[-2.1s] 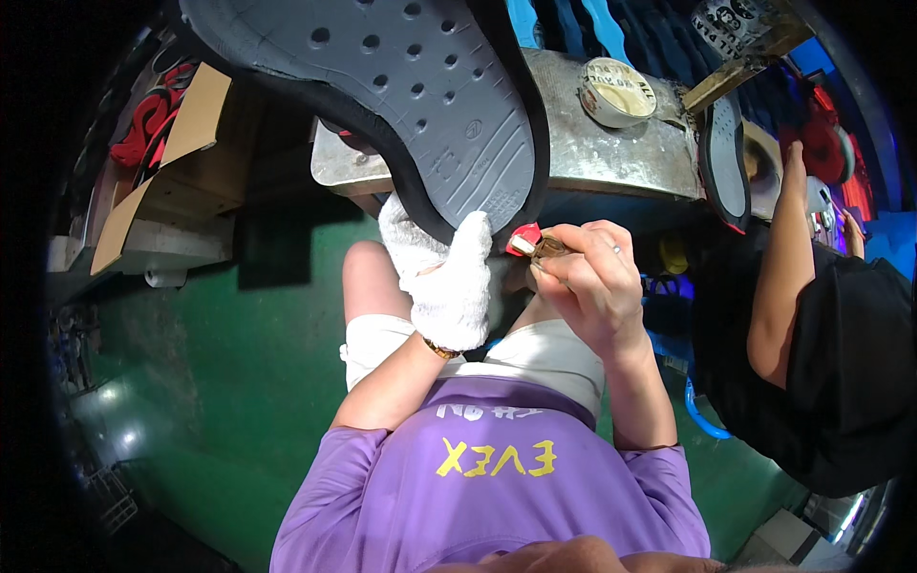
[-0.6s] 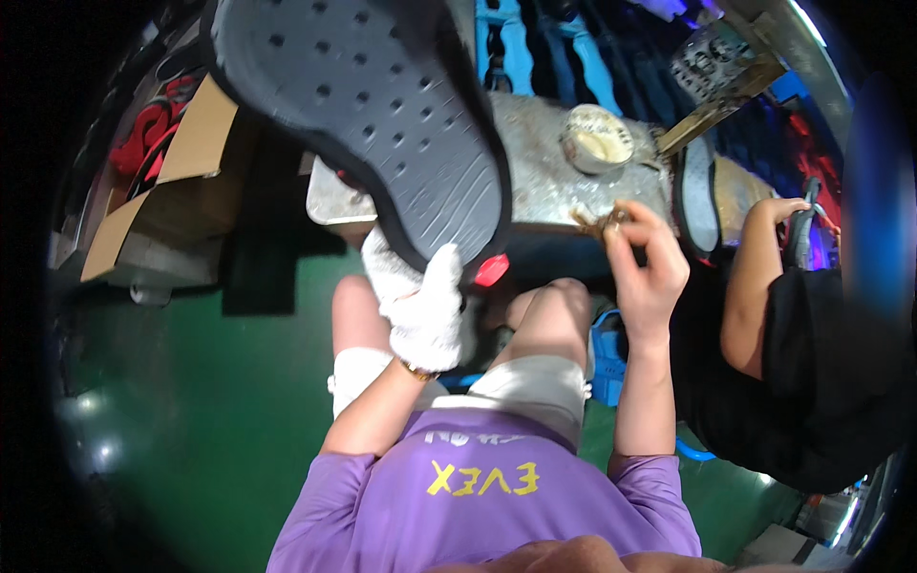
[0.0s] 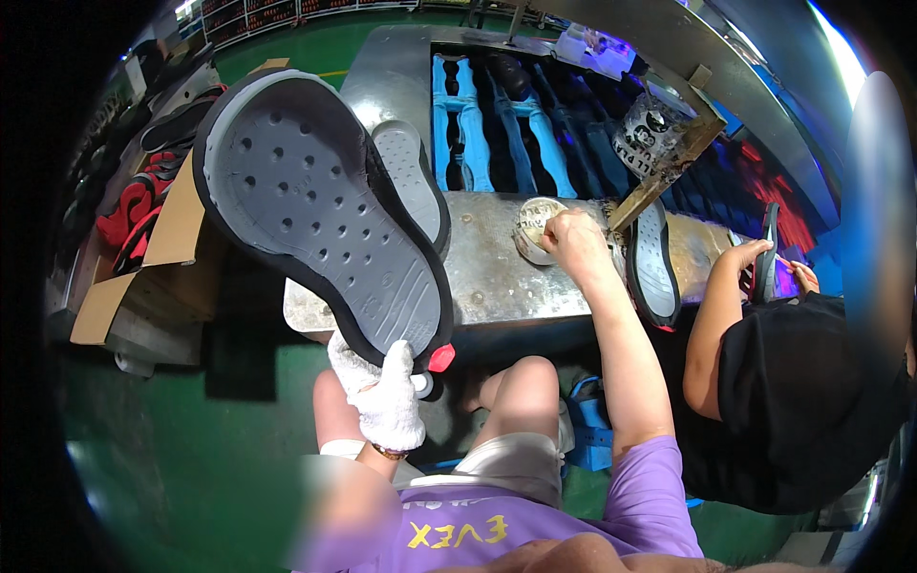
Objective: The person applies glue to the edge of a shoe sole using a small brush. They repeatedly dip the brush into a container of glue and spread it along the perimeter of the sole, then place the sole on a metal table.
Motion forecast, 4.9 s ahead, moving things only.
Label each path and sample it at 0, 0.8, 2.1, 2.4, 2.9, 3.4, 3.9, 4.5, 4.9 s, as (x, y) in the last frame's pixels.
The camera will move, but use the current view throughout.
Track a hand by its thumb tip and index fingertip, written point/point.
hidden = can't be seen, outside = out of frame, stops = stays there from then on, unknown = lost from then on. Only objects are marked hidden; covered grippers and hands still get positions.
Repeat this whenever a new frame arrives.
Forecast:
small glue brush: (546, 229) (514, 349) (483, 373) (486, 389) (514, 358) (487, 386) (505, 380) (498, 414) (513, 403)
gray and black shoe sole with red heel tab: (330, 222) (336, 212) (367, 235) (373, 239) (372, 242) (381, 243) (373, 245) (383, 236) (584, 340)
left hand: (401, 347)/(349, 318) (417, 329)/(356, 302) (431, 357)/(374, 324) (430, 357)/(374, 326) (433, 361)/(378, 327) (435, 365)/(381, 329) (434, 367)/(379, 331) (435, 364)/(382, 325) (536, 411)/(521, 357)
right hand: (544, 238)/(552, 234) (525, 351)/(537, 348) (488, 390)/(496, 382) (493, 405)/(502, 398) (517, 371)/(530, 370) (494, 404)/(506, 400) (508, 391)/(520, 388) (507, 420)/(521, 415) (538, 405)/(536, 388)

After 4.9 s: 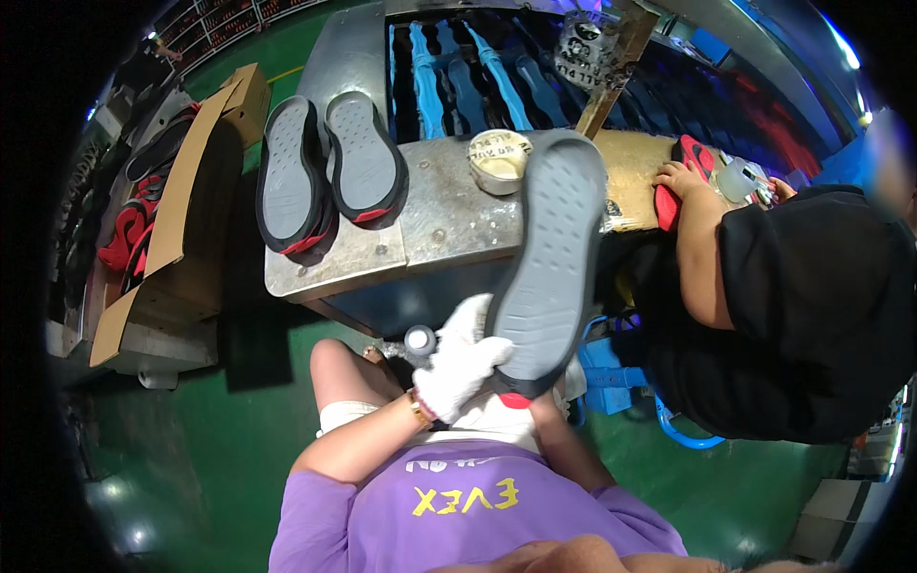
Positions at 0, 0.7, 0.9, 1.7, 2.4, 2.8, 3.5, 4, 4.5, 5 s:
small glue brush: (483, 338) (514, 324) (513, 201) (503, 163) (478, 248) (418, 295) (440, 288) (418, 310) (426, 316) (447, 303)
gray and black shoe sole with red heel tab: (550, 265) (631, 183) stops
gray and black shoe sole with red heel tab: (289, 169) (289, 169) (289, 169) (287, 173) (201, 207) (242, 219) (255, 229) (266, 230) (267, 236) (274, 237)
left hand: (506, 344)/(488, 291) (372, 190)/(366, 164) (264, 188)/(243, 184) (266, 197)/(262, 207) (280, 256)/(253, 259) (316, 287)/(279, 289) (321, 294)/(284, 294) (329, 293)/(294, 289) (324, 296)/(291, 293) (331, 301)/(299, 293)
right hand: (527, 345)/(525, 329) (524, 317)/(523, 321) (530, 209)/(535, 206) (503, 174)/(513, 170) (488, 249)/(498, 248) (424, 305)/(432, 301) (445, 300)/(451, 297) (426, 322)/(429, 319) (436, 329)/(444, 321) (455, 314)/(463, 310)

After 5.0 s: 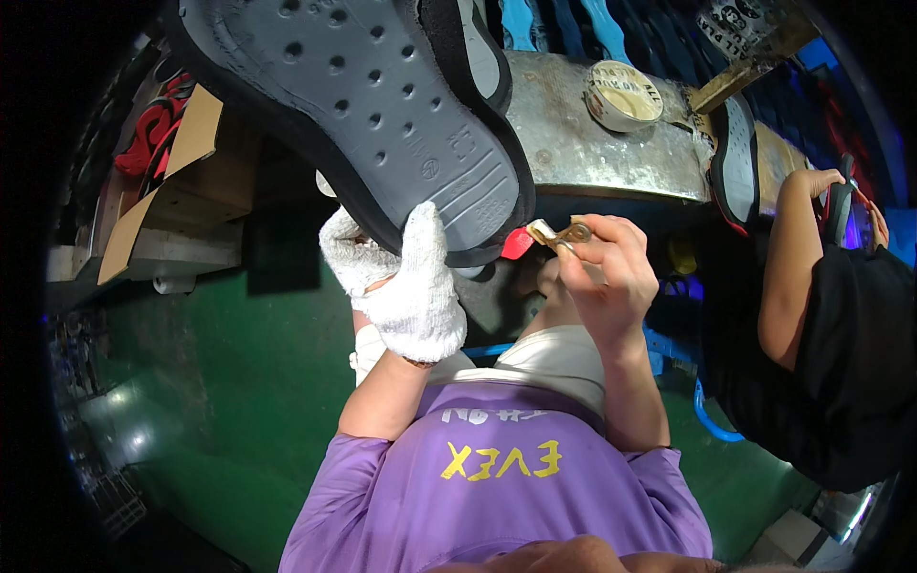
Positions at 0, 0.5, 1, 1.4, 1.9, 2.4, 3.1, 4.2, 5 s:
small glue brush: (556, 236) (529, 275) (565, 246) (535, 268) (558, 256) (542, 274) hidden (540, 286) (641, 101)
gray and black shoe sole with red heel tab: (380, 107) (382, 111) (391, 109) (398, 111) (392, 115) (398, 117) (661, 228) (717, 171) (717, 171)
gray and black shoe sole with red heel tab: (486, 54) (486, 54) (486, 54) (486, 54) (486, 54) (486, 54) (486, 54) (486, 54) (479, 135)
left hand: (425, 210)/(379, 195) (431, 212)/(385, 194) (438, 210)/(393, 192) (431, 208)/(388, 196) (434, 217)/(393, 199) (443, 223)/(397, 203) (623, 246)/(612, 231) (633, 167)/(650, 129) (417, 242)/(402, 206)
right hand: (560, 251)/(575, 249) (534, 289)/(548, 282) (568, 261)/(581, 259) (536, 290)/(551, 285) (555, 274)/(575, 267) (543, 291)/(558, 285) (565, 274)/(579, 255) (549, 277)/(549, 276) (648, 99)/(655, 96)

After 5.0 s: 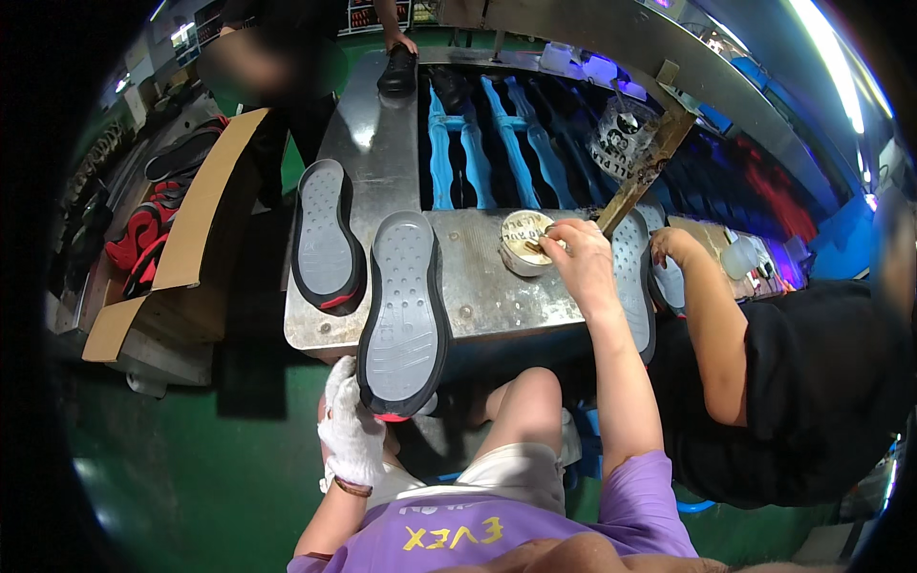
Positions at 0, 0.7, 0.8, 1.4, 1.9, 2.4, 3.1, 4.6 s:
small glue brush: (542, 246) (532, 253) (537, 245) (489, 382) (451, 403) (473, 389) (452, 418) (470, 426)
gray and black shoe sole with red heel tab: (403, 312) (405, 313) (406, 313) (297, 282) (299, 311) (303, 314) (318, 314) (331, 310)
left hand: (368, 392)/(354, 362) (370, 363)/(382, 352) (383, 365)/(390, 352) (390, 374)/(351, 348) (410, 400)/(367, 369) (419, 402)/(416, 376) (398, 393)/(404, 373) (409, 401)/(384, 373)
right hand: (547, 243)/(554, 238) (534, 248)/(540, 244) (537, 245)/(544, 241) (501, 384)/(515, 385) (455, 411)/(465, 409) (479, 397)/(486, 399) (460, 429)/(467, 423) (472, 435)/(484, 433)

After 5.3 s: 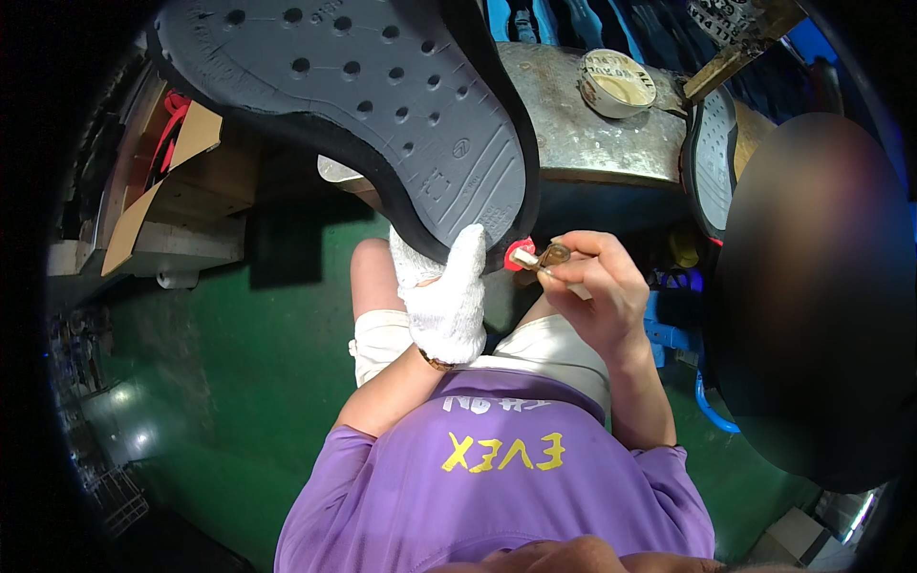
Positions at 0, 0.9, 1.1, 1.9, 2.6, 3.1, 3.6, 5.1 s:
small glue brush: (539, 259) (569, 260) (540, 282) (551, 285) (550, 276) (636, 89) (612, 88) (518, 205)
gray and black shoe sole with red heel tab: (390, 103) (408, 98) (408, 102) (723, 173) (714, 162) stops
gray and black shoe sole with red heel tab: hidden hidden hidden (393, 21) (393, 21) (378, 25) (366, 34) (341, 83)
left hand: (474, 229)/(461, 200) (488, 241)/(460, 203) (485, 236)/(461, 197) (705, 200)/(689, 178) (554, 126)/(574, 93) (382, 113)/(377, 105) (324, 100)/(323, 90) (456, 193)/(384, 170)
right hand: (545, 276)/(561, 267) (570, 275)/(587, 273) (548, 296)/(565, 293) (558, 278)/(561, 280) (561, 272)/(564, 276) (638, 90)/(648, 90) (606, 92)/(619, 94) (518, 221)/(530, 217)

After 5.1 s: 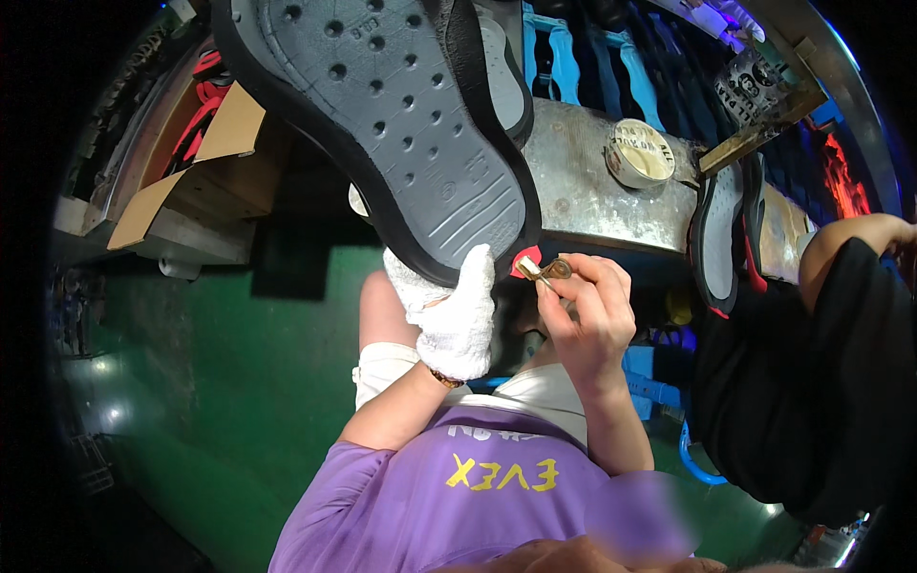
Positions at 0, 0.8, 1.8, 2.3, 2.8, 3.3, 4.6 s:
small glue brush: (543, 271) (565, 266) (561, 277) (569, 275) (539, 305) (580, 284) (550, 324)
gray and black shoe sole with red heel tab: (401, 132) (426, 142) (449, 152) (457, 152) (460, 154) (470, 154) (484, 164)
left hand: (488, 253)/(422, 218) (510, 261)/(451, 218) (498, 266)/(443, 226) (493, 264)/(436, 227) (490, 261)/(447, 227) (499, 263)/(461, 228) (504, 275)/(474, 246)
right hand: (541, 285)/(552, 283) (564, 280)/(574, 277) (562, 290)/(575, 289) (571, 288)/(582, 286) (541, 317)/(556, 316) (577, 297)/(593, 296) (551, 337)/(565, 337)

